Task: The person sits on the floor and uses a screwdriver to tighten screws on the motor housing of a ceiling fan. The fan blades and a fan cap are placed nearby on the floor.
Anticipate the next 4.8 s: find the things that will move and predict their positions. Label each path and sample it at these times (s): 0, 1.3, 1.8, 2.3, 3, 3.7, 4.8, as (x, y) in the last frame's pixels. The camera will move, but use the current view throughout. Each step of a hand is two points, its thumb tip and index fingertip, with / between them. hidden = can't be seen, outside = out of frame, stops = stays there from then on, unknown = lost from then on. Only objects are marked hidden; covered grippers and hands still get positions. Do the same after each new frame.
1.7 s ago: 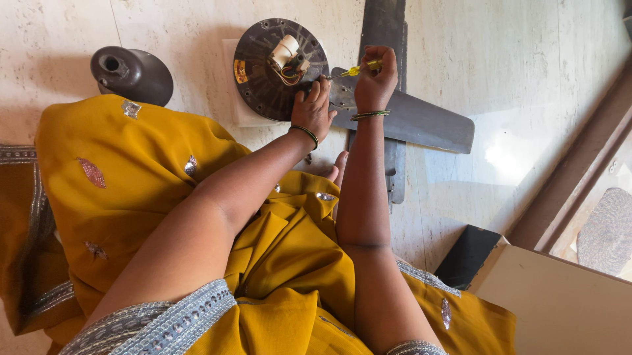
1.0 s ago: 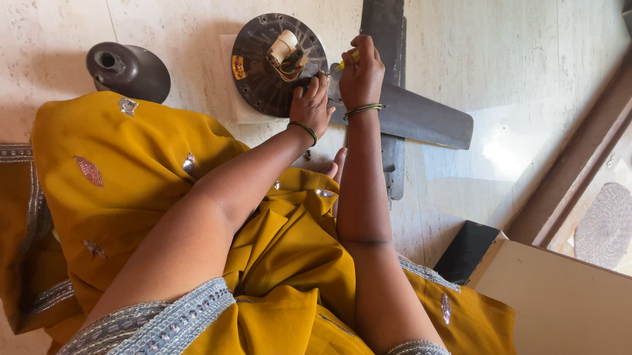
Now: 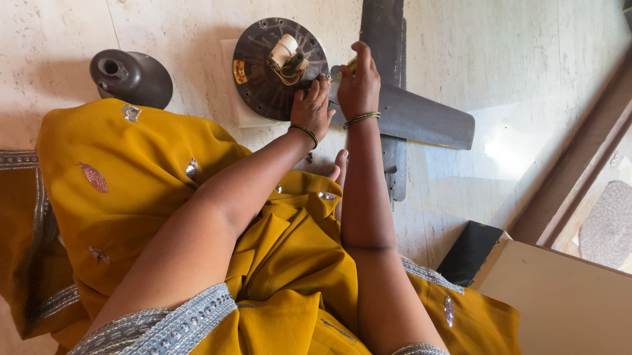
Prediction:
right hand: (346, 66)/(355, 45) (344, 64)/(352, 49) (344, 65)/(347, 52) (343, 66)/(346, 54) (352, 69)/(356, 62) (350, 76)/(352, 59) (347, 71)/(349, 59)

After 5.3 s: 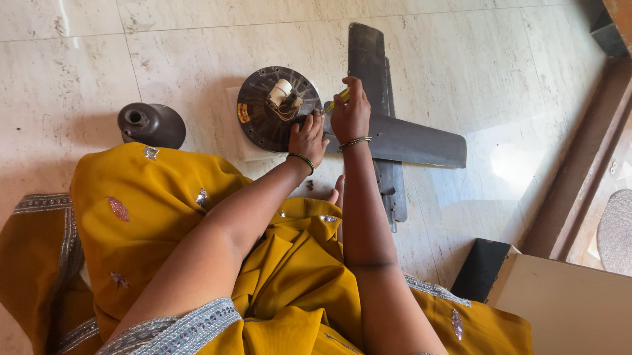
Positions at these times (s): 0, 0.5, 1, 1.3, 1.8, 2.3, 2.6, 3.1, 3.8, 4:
right hand: (340, 96)/(346, 82) (343, 102)/(349, 87) (346, 102)/(352, 88) (346, 103)/(351, 89) (322, 113)/(321, 111) (320, 113)/(318, 112) (320, 114)/(318, 114) (322, 117)/(317, 113) stops

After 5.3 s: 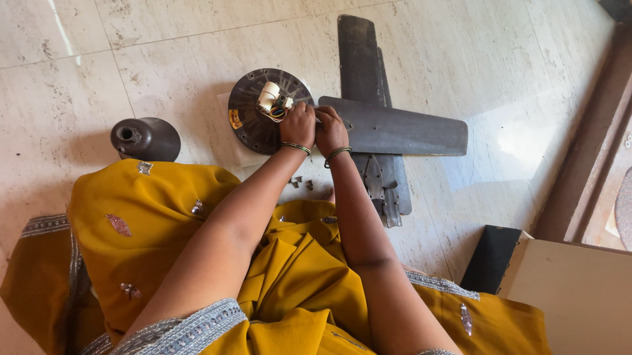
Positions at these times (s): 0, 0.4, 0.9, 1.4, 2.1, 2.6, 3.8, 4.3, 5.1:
right hand: (320, 123)/(313, 113) (322, 124)/(316, 113) (322, 125)/(316, 113) (322, 125)/(316, 112) (324, 126)/(315, 114) (325, 127)/(319, 113) (344, 97)/(346, 88) (335, 97)/(337, 87) (330, 93)/(335, 83)

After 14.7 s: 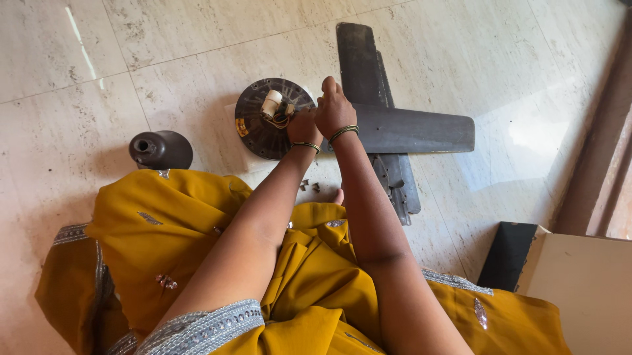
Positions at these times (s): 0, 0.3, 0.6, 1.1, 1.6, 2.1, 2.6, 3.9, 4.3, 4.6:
left hand: (319, 116)/(317, 116) (320, 117)/(317, 119) (317, 115)/(315, 115) (314, 121)/(312, 106) (313, 156)/(319, 137) (309, 175)/(320, 156) stops
right hand: (321, 100)/(327, 92) (320, 98)/(328, 87) (319, 96)/(333, 87) (323, 96)/(325, 85) (340, 95)/(348, 88) (344, 106)/(348, 96) (356, 107)/(354, 98) (340, 109)/(350, 104) (341, 110)/(351, 105) (345, 106)/(359, 107)

